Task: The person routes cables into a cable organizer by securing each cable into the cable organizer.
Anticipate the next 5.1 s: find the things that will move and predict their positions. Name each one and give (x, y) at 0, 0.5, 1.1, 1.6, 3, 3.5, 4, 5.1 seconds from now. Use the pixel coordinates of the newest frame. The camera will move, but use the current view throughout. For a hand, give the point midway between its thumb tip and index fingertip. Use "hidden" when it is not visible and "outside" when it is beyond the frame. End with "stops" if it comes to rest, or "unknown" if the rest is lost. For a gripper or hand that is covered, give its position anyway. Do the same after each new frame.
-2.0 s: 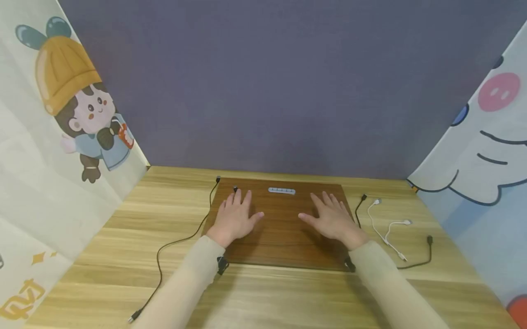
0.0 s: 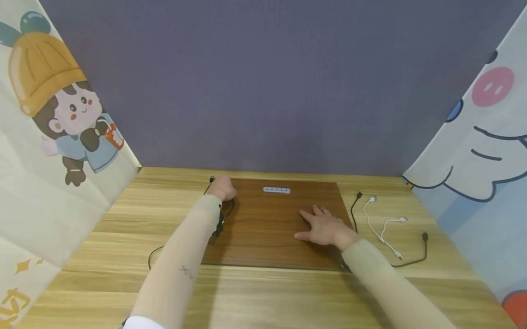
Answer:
short black cable: (231, 207) (242, 209) (256, 211) (264, 211) (282, 212) (279, 207) (275, 205) (272, 203)
left hand: (233, 189) (246, 189) (260, 187) (264, 188) (274, 182) (275, 176) (277, 175) (275, 179)

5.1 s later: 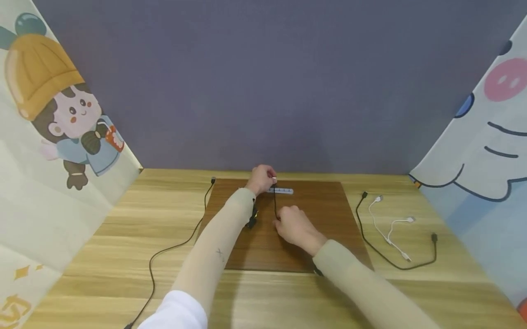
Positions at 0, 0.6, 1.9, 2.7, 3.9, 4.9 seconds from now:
long black cable: (165, 249) (165, 249) (165, 249) hidden (192, 237) (188, 237)
left hand: (278, 179) (279, 182) (248, 175) (218, 172) (210, 183) (228, 175)
right hand: (278, 227) (282, 235) (283, 237) (282, 237) (283, 238) (279, 235)

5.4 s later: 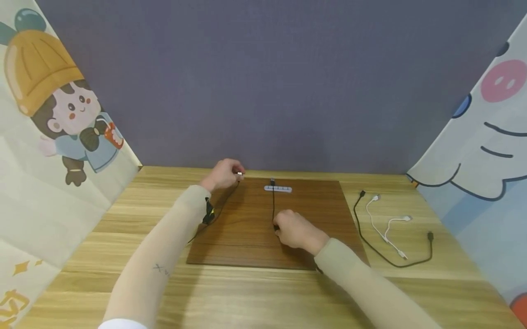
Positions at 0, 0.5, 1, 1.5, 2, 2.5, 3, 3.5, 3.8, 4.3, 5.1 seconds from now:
long black cable: (194, 239) (210, 242) (221, 244) (225, 251) (233, 245) (239, 247) (242, 244) (240, 248) (240, 248) (241, 248) (239, 253)
left hand: (245, 176) (257, 176) (267, 175) (264, 177) (262, 174) (268, 174) (271, 175) (272, 180) stops
right hand: (278, 234) (267, 223) (254, 210) (255, 219) (265, 217) (270, 218) (270, 218) (272, 227) (271, 227) (269, 227) (265, 233)

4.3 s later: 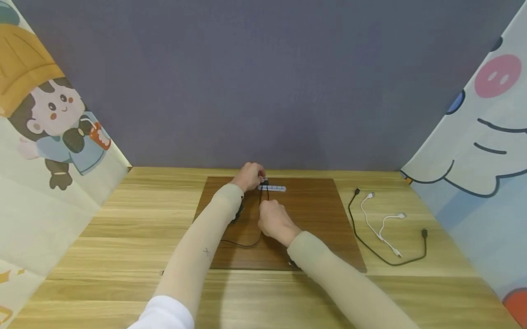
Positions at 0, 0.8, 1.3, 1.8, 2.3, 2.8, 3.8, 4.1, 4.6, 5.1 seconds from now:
left hand: (266, 178) (266, 178) (266, 181) (259, 192) (272, 209) (274, 216) stops
right hand: (265, 223) (262, 228) (260, 229) (261, 230) (278, 227) (290, 224) (329, 198) (340, 188) (350, 182) (358, 194)

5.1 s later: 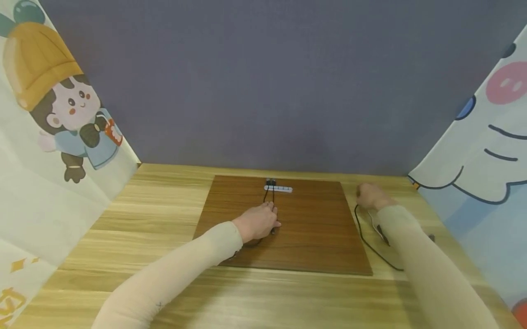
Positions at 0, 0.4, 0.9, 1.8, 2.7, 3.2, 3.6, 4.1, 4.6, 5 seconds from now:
medium-length black cable: (389, 264) (389, 265) (389, 266) (387, 258) (356, 237) (343, 240) (338, 241) (334, 259) (322, 269) (312, 268)
right hand: (364, 197) (365, 200) (366, 200) (357, 190) (322, 192) (313, 190) (312, 186) (313, 185) (307, 183) (300, 176)

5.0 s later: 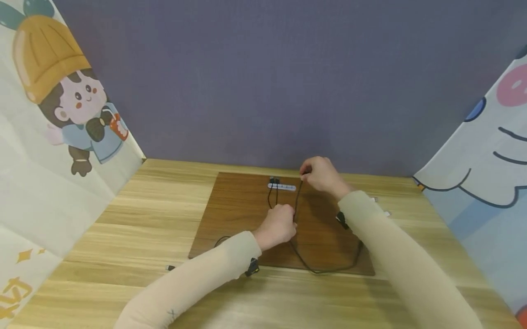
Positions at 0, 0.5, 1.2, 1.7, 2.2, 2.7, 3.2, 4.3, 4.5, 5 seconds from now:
medium-length black cable: (313, 271) (309, 265) (302, 259) (301, 257) (304, 257) (303, 256) (303, 254) (300, 255) stops
right hand: (303, 176) (297, 171) (290, 171) (285, 174) stops

